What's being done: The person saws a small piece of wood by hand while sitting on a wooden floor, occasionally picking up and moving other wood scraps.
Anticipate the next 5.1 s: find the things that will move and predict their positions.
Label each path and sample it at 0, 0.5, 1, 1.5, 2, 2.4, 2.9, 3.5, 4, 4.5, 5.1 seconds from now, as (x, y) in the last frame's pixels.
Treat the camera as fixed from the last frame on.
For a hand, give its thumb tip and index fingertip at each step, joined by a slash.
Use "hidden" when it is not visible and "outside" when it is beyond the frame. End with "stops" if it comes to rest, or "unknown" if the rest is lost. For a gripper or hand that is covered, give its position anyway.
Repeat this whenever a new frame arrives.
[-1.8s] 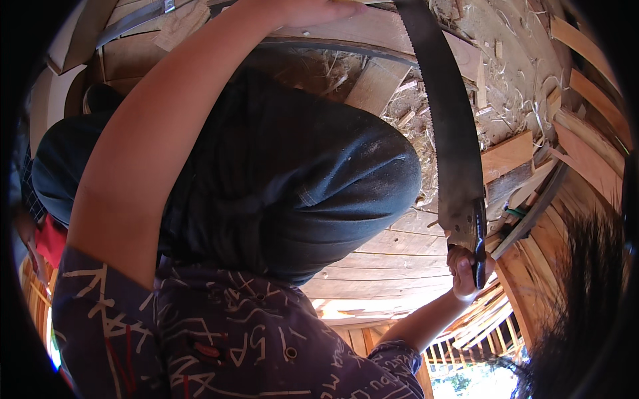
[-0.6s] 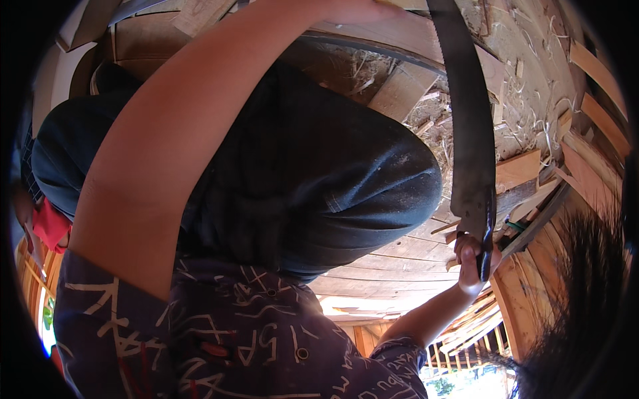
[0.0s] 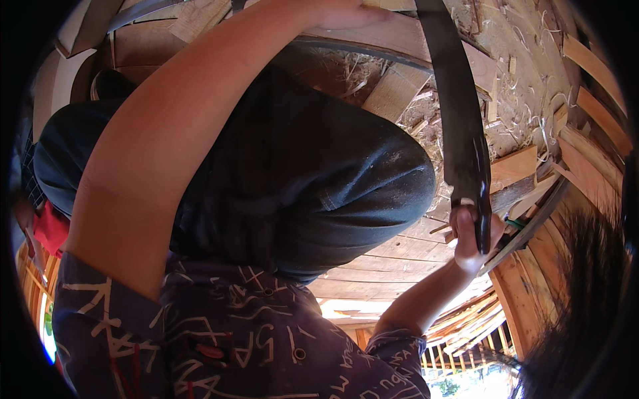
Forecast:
hand saw with dark handle: (460, 110) (460, 85) (459, 108) (451, 143) (439, 179) (429, 193) (423, 179) (414, 157) (418, 168) (433, 168) (433, 168)
long pale wood strip: (394, 5) (386, 3) (304, 17) (280, 9) outside outside outside outside outside outside outside
short pale wood strip: hidden hidden hidden (495, 93) (495, 93) (495, 93) (495, 93) (495, 93) (495, 93) (484, 83) (539, 113)
left hand: (378, 11)/outside (380, 15)/outside (383, 18)/outside (386, 11)/outside (328, 21)/outside outside outside outside unknown
right hand: (458, 210)/(457, 220) (458, 191)/(459, 205) (444, 233)/(441, 233) (424, 251)/(411, 264) (403, 270)/(390, 274) (394, 276)/(383, 281) (383, 252)/(373, 259) (346, 212)/(356, 209) (364, 203)/(379, 199) (469, 105)/(486, 99) (494, 109)/(495, 101)

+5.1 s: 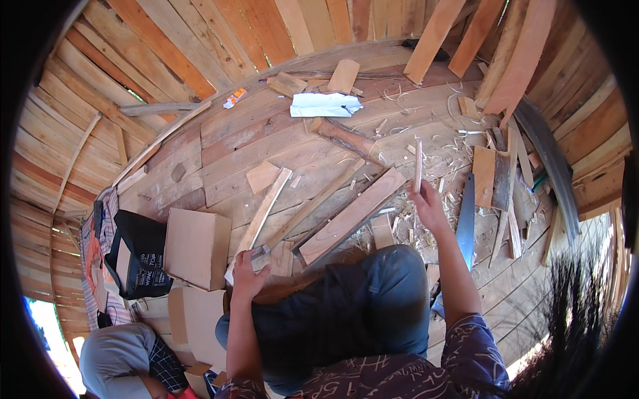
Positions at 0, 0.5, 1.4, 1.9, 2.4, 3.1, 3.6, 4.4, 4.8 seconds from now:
hand saw with dark handle: (464, 237) (464, 237) (466, 247) (467, 248) (496, 232) (395, 213) (400, 216) (411, 218) (407, 214)
short pale wood strip: (418, 168) (329, 254) (344, 210) (342, 216) (345, 213) (342, 210) (343, 211) (342, 210) (338, 208)
left hand: (268, 268)/(254, 251) (320, 278)/(312, 263) (348, 216)/(336, 211) (348, 223)/(335, 213) (351, 216)/(337, 207) (348, 215)/(338, 213) stops
right hand: (414, 192)/(414, 187) (328, 276)/(318, 268) (434, 319)/(442, 309) (435, 311)/(442, 302) (477, 301)/(478, 307) (435, 257)/(449, 261) (440, 256)/(456, 259) (453, 259)/(469, 259) (446, 252)/(462, 253)

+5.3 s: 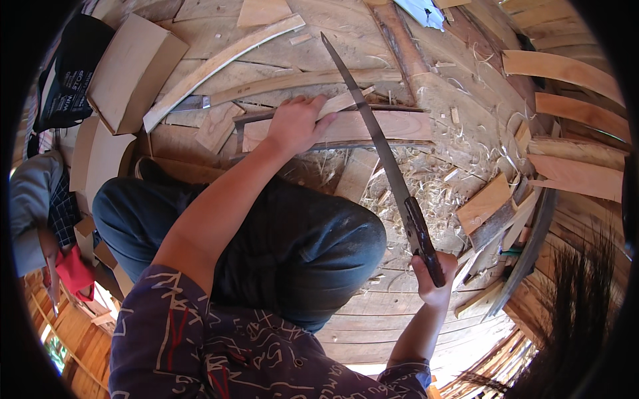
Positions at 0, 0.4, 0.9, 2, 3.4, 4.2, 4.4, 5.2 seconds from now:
hand saw with dark handle: (389, 165) (392, 162) (390, 160) (380, 134) (388, 163) (396, 184) (398, 188) (393, 186)
short pale wood strip: (333, 105) (333, 103) (333, 106) (336, 110) (334, 109) (349, 121) (352, 123) (354, 119)
left hand: (334, 115)/(320, 102) (333, 114)/(317, 104) (335, 115)/(320, 104) (336, 118)/(329, 100) (337, 118)/(326, 101) (349, 128)/(343, 104) (349, 134)/(346, 112) (362, 141)/(345, 104)
right hand: (411, 258)/(423, 274) (420, 253)/(432, 271) (415, 257)/(423, 271) (395, 212)/(402, 229) (404, 257)/(415, 271) (397, 279)/(405, 290) (398, 284)/(404, 291) (398, 278)/(402, 283)

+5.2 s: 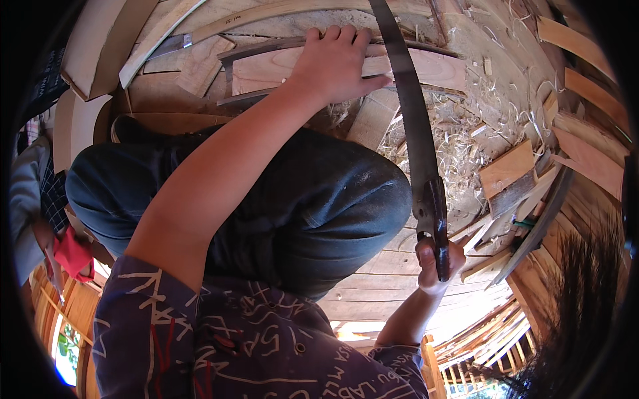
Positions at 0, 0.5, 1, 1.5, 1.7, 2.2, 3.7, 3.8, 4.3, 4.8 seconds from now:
hand saw with dark handle: (419, 135) (423, 146) (425, 149) (427, 153) (430, 143) (425, 143) (416, 142) (414, 141) (416, 145) (415, 138)
left hand: (383, 78)/(362, 34) (367, 72)/(358, 31) (373, 78)/(356, 36) (370, 74)/(355, 34) (371, 71)/(354, 35) (375, 65)/(364, 29) (364, 64)/(359, 38) (363, 63)/(359, 37) (368, 61)/(358, 37) (373, 60)/(361, 34)
right hand: (419, 247)/(421, 251) (427, 259)/(429, 262) (431, 264)/(433, 267) (434, 268)/(434, 268) (435, 253)/(436, 255) (431, 254)/(434, 255) (412, 246)/(417, 246) (410, 247)/(415, 246) (415, 253)/(418, 253) (416, 241)/(420, 244)

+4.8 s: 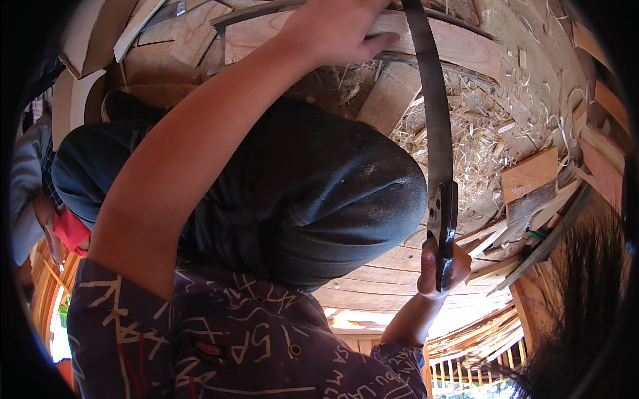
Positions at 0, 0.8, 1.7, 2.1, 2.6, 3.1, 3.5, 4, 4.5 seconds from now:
hand saw with dark handle: (437, 128) (438, 129) (445, 137) (435, 123) (442, 140) (473, 138) (468, 177) (492, 201) (487, 189)
short pale wood strip: (390, 22) (391, 25) (387, 16) (392, 33) (398, 27) (394, 27) outside outside outside
left hand: (396, 32)/(383, 1) (391, 40)/(388, 9) (390, 40)/(393, 12) (389, 46)/(393, 16) (387, 38)/(389, 4) (390, 37)/(382, 9) (355, 3)/outside (199, 3)/outside outside
right hand: (424, 248)/(429, 250) (426, 249)/(429, 250) (434, 263)/(437, 262) (417, 241)/(420, 244) (423, 262)/(425, 259) (412, 271)/(399, 272) (368, 268)/(367, 272) (345, 220)/(349, 241) (347, 211)/(349, 228)

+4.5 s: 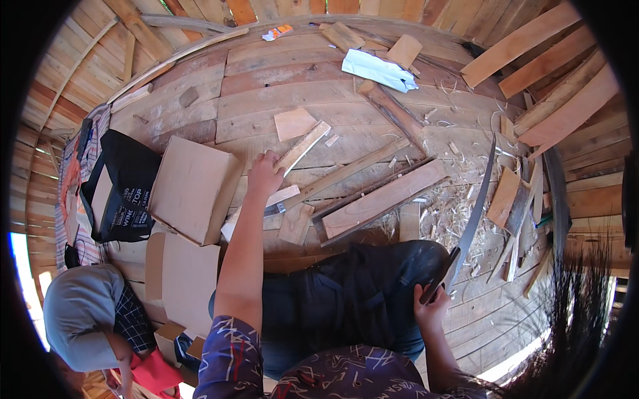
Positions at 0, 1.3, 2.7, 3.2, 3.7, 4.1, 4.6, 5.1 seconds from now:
hand saw with dark handle: (469, 229) (451, 265) (422, 203) (424, 208) (429, 218) (430, 216) (428, 205) (439, 209)
flat wide wood offcut: (294, 124) (378, 194) (394, 193) (394, 192) (392, 187) stops
left hand: (283, 171)/(276, 158) (378, 219)/(349, 186) (401, 204)/(379, 176) (399, 204)/(378, 176) (399, 201)/(377, 175) (398, 200)/(374, 175) stops
right hand: (418, 286)/(423, 295) (422, 293)/(429, 302) (450, 280)/(460, 281) (452, 285)/(464, 284) (461, 293)/(470, 291) (461, 294)/(472, 292) (460, 278)/(470, 277) (477, 283)/(484, 279)

